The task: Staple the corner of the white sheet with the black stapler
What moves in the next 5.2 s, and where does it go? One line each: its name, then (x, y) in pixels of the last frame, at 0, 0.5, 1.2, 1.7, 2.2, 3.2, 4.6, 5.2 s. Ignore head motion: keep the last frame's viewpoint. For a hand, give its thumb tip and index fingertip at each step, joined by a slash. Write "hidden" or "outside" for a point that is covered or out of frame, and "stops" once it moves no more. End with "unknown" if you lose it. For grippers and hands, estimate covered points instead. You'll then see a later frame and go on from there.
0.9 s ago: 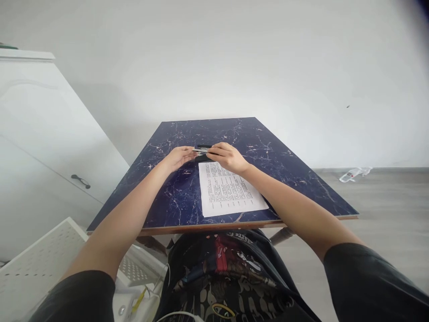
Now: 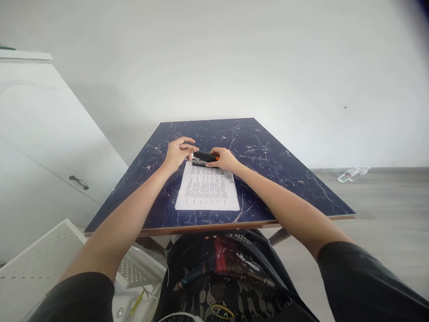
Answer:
left hand: (197, 147)/(194, 144) (206, 150)/(202, 146) (173, 154)/(179, 151) (186, 146)/(186, 145) (192, 160)/(193, 156) (193, 163)/(193, 159) (190, 164)/(191, 165) (189, 154)/(190, 156)
right hand: (207, 165)/(211, 158) (206, 153)/(204, 154) (249, 147)/(245, 143) (210, 154)/(209, 147) (207, 164)/(207, 158) stops

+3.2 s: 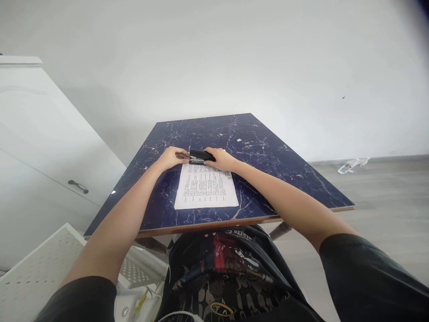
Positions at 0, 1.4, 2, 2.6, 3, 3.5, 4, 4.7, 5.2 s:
left hand: (190, 162)/(190, 157) (187, 163)/(188, 164) (185, 153)/(186, 155) (184, 148)/(190, 149) (187, 154)/(190, 152) (189, 160)/(191, 158) (189, 161)/(190, 158) (184, 155)/(186, 149) (197, 155)/(198, 150)
right hand: (205, 162)/(203, 157) (205, 163)/(203, 156) (205, 162)/(204, 156) (206, 162)/(204, 156) (205, 162)/(204, 156) (206, 162)/(204, 156) (205, 162)/(204, 156) (210, 153)/(208, 148) (207, 155)/(206, 150)

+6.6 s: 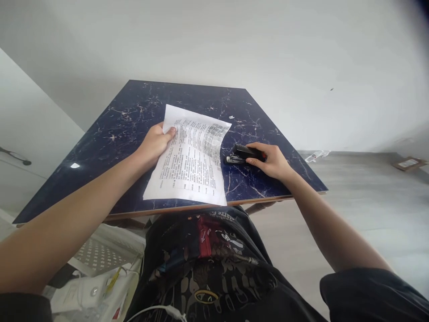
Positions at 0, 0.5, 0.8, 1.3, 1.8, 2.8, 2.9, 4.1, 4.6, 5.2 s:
black stapler: (245, 155) (246, 156) (245, 157) (246, 157) (245, 157) (238, 156) (237, 156) (236, 158) (242, 152) (246, 148)
white printed sheet: (191, 157) (189, 163) (190, 171) (197, 159) (199, 158) (200, 157) (200, 157) (201, 158) (200, 157) (194, 161)
left hand: (179, 128)/(180, 127) (184, 140)/(179, 129) (186, 151)/(188, 136) (188, 148)/(190, 128) (189, 149)/(191, 129) (192, 149)/(194, 131) (193, 149)/(194, 130) (193, 150)/(195, 131) (191, 149)/(193, 131) (185, 149)/(186, 141)
right hand: (247, 159)/(244, 149) (246, 160)/(243, 151) (246, 160)/(243, 150) (246, 161)/(242, 151) (246, 162)/(237, 144) (243, 161)/(229, 146) (243, 161)/(229, 147) (242, 160)/(224, 152) (247, 157)/(234, 141) (248, 152)/(247, 138)

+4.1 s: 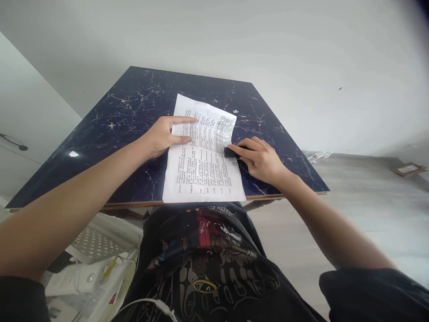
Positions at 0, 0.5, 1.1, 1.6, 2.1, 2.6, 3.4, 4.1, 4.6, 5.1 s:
black stapler: (239, 154) (245, 148) (249, 143) (203, 122) (195, 129) (228, 134) (223, 135) (151, 134) (189, 131) (195, 129)
white printed sheet: (202, 151) (204, 149) (198, 152) (206, 150) (209, 153) (245, 154) (221, 156) (144, 159) (189, 154) (193, 150)
left hand: (195, 142)/(198, 123) (193, 142)/(195, 123) (186, 142)/(187, 134) (190, 152)/(189, 131) (188, 144)/(185, 125) (186, 131)/(186, 125) (133, 85)/(138, 95) (85, 71)/(89, 84) (147, 100)/(149, 104) (178, 138)/(179, 130)
right hand: (245, 156)/(226, 146) (250, 153)/(238, 135) (251, 148)/(251, 134) (205, 127)/(203, 116) (197, 133)/(190, 124) (229, 141)/(224, 135) (206, 118)/(210, 108) (146, 119)/(136, 108) (195, 134)/(179, 120) (205, 135)/(200, 127)

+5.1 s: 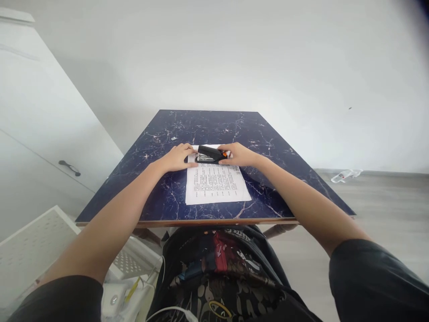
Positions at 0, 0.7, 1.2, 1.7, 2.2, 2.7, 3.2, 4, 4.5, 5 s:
black stapler: (212, 156) (217, 155) (213, 155) (212, 147) (208, 151) (215, 154) stops
left hand: (197, 163)/(198, 156) (199, 163)/(201, 151) (199, 168)/(203, 151) (186, 134)/(191, 141) (194, 151)/(196, 150) (196, 145)/(195, 142) (207, 162)/(207, 152) (177, 142)/(177, 141) (177, 146)/(178, 142) (175, 146)/(178, 145)
right hand: (220, 160)/(216, 153) (225, 148)/(222, 151) (222, 147)/(219, 145) (221, 150)/(213, 146) (218, 153)/(206, 152) (218, 160)/(220, 156) (209, 163)/(203, 153) (255, 139)/(255, 139) (262, 139)/(258, 138) (258, 142)/(256, 139)

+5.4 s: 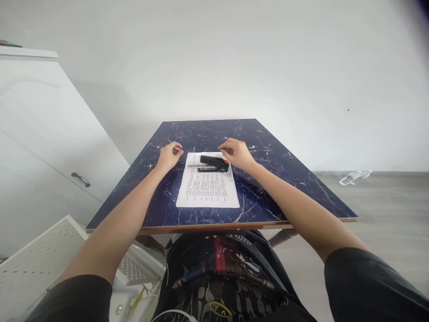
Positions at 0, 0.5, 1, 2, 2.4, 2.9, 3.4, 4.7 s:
black stapler: (213, 164) (212, 164) (211, 164) (211, 164) (212, 164) (212, 164) (212, 164) (246, 159)
left hand: (182, 152)/(183, 150) (196, 160)/(197, 157) (199, 164)/(200, 165) (200, 167)/(200, 163) (200, 168)/(199, 164) (199, 168)/(198, 165) (187, 169)/(195, 164) (192, 163)/(189, 162)
right hand: (223, 149)/(218, 149) (213, 169)/(208, 159) (213, 168)/(210, 161) (214, 169)/(211, 162) (214, 169)/(211, 161) (214, 169)/(211, 162) (214, 169)/(210, 162) (241, 161)/(235, 155)

